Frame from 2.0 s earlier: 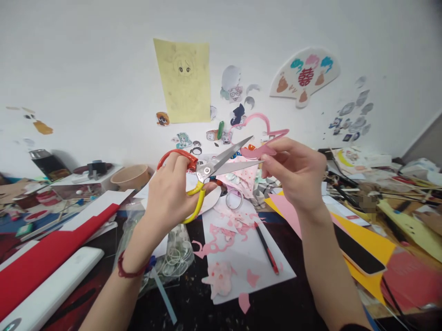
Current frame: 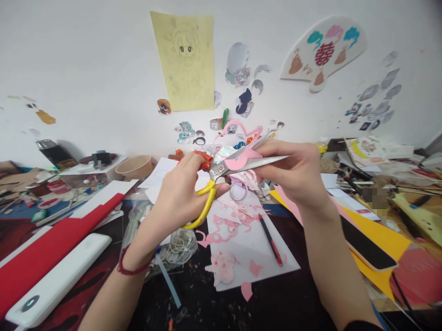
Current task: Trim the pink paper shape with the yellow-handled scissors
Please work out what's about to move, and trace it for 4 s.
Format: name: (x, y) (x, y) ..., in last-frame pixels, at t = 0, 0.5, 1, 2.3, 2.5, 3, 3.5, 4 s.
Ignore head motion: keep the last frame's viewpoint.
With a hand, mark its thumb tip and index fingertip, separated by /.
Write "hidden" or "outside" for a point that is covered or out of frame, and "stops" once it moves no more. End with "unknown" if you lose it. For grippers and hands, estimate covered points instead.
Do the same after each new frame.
yellow and red handled scissors: (218, 169) (221, 176) (223, 176) stops
pink paper cutout with looped outline: (243, 154) (244, 161) (246, 159) (248, 160) (248, 161) (248, 165) (248, 164) (247, 160)
left hand: (228, 182)/(212, 167) (227, 188)/(213, 174) (233, 188)/(217, 175) (235, 189)/(220, 178) (238, 190)/(218, 180) (235, 191)/(217, 183) (232, 192)/(216, 181) (230, 189)/(217, 180)
right hand: (250, 170)/(249, 161) (248, 179)/(251, 168) (249, 176)/(252, 165) (251, 174)/(253, 166) (252, 174)/(255, 167) (254, 177)/(257, 169) (254, 176)/(258, 168) (253, 169)/(257, 166)

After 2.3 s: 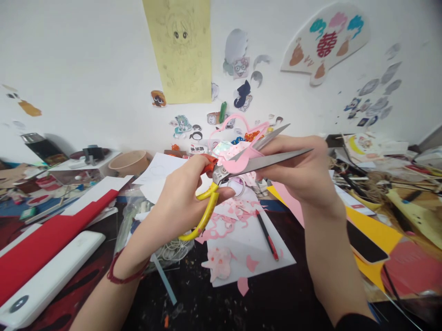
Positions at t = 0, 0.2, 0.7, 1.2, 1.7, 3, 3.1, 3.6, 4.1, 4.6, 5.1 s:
left hand: (232, 186)/(216, 174) (235, 186)/(215, 176) (232, 188)/(213, 179) (229, 189)/(212, 177) (226, 186)/(213, 176) (232, 194)/(209, 187) (231, 194)/(208, 187) (232, 189)/(210, 182) (232, 188)/(210, 181) (228, 189)/(210, 177) (219, 192)/(207, 177)
right hand: (249, 169)/(252, 161) (250, 170)/(253, 162) (253, 173)/(255, 165) (253, 172)/(257, 164) (251, 164)/(256, 161) (262, 167)/(265, 165) (261, 167)/(266, 164) (255, 167)/(262, 171) (258, 163)/(262, 167) (259, 160)/(262, 168) (259, 158)/(262, 158)

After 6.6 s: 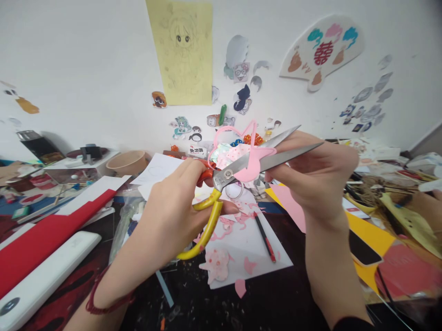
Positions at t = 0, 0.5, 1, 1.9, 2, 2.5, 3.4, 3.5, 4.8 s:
left hand: (224, 198)/(206, 188) (227, 198)/(208, 187) (225, 199)/(207, 191) (225, 199)/(207, 187) (224, 198)/(206, 188) (222, 191)/(203, 185) (225, 189)/(205, 183) (227, 190)/(204, 185) (232, 195)/(207, 186)
right hand: (264, 160)/(266, 164) (262, 162)/(268, 163) (263, 162)/(269, 164) (268, 158)/(274, 156) (269, 158)/(276, 157) (264, 167)/(267, 159) (258, 169)/(265, 161) (260, 173)/(266, 162) (266, 161)/(266, 163)

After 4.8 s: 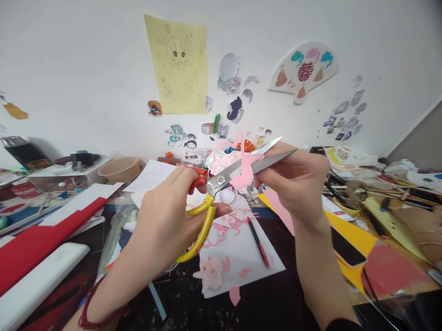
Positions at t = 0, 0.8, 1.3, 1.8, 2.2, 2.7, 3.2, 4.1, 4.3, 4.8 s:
pink paper cutout with looped outline: (245, 165) (247, 165) (248, 165) (249, 166) (249, 165) (251, 167) (252, 167) (252, 170) (254, 170) (256, 170)
left hand: (225, 201)/(201, 193) (226, 203)/(201, 195) (224, 205)/(199, 200) (223, 205)/(196, 204) (219, 205)/(192, 207) (227, 207)/(201, 204) (219, 209)/(199, 206) (222, 210)/(196, 205) (215, 209)/(199, 201) (215, 209)/(198, 204)
right hand: (254, 169)/(253, 171) (257, 165)/(255, 170) (259, 166)/(257, 171) (261, 164)/(260, 173) (260, 162)/(260, 172) (262, 165)/(260, 174) (263, 165)/(260, 174) (260, 169)/(263, 171) (262, 171)/(266, 173) (266, 169)/(267, 173)

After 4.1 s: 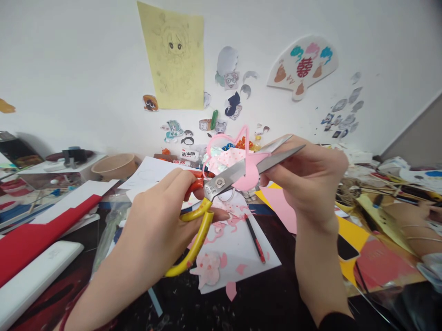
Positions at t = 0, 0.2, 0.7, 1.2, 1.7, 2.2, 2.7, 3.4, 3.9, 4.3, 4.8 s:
left hand: (218, 207)/(192, 202) (211, 206)/(194, 197) (211, 206)/(193, 200) (212, 208)/(194, 203) (210, 208)/(194, 205) (211, 206)/(195, 205) (217, 207)/(194, 206) (214, 208)/(188, 208) (214, 208)/(191, 207) (210, 208)/(191, 207) (209, 207)/(192, 207)
right hand: (257, 165)/(261, 166) (260, 167)/(264, 168) (263, 165)/(265, 168) (264, 163)/(265, 168) (263, 163)/(267, 168) (264, 163)/(266, 167) (263, 162)/(265, 170) (264, 161)/(267, 162) (264, 162)/(267, 163) (264, 159)/(266, 163) (262, 156)/(264, 160)

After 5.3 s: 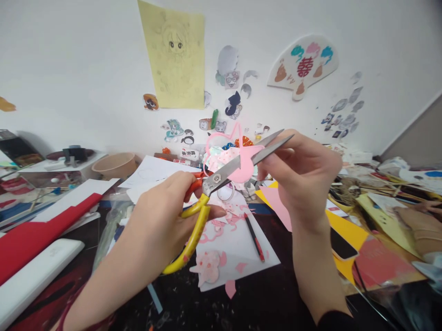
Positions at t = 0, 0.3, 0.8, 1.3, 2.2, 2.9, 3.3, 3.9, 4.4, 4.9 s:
yellow and red handled scissors: (214, 181) (214, 180) (215, 179) (216, 179) (155, 154) (132, 144) (154, 144) (162, 143) (177, 150) (215, 172)
pink paper cutout with looped outline: (244, 158) (243, 155) (240, 151) (241, 149) (247, 141) (213, 169) (214, 175) (214, 183) (254, 131) (299, 112)
left hand: (208, 203)/(187, 206) (214, 203)/(192, 204) (219, 202)/(192, 204) (216, 200)/(196, 201) (173, 164)/(163, 173) (187, 163)/(162, 164) (188, 171)/(167, 169) (192, 172)/(172, 170) (197, 168)/(175, 156) (220, 183)/(203, 173)
right hand: (259, 155)/(260, 152) (259, 153)/(263, 155) (257, 153)/(262, 155) (261, 152)/(262, 157) (265, 143)/(266, 145) (228, 157)/(218, 170) (221, 173)/(220, 176) (218, 183)/(220, 183) (259, 143)/(264, 139) (297, 135)/(301, 135)

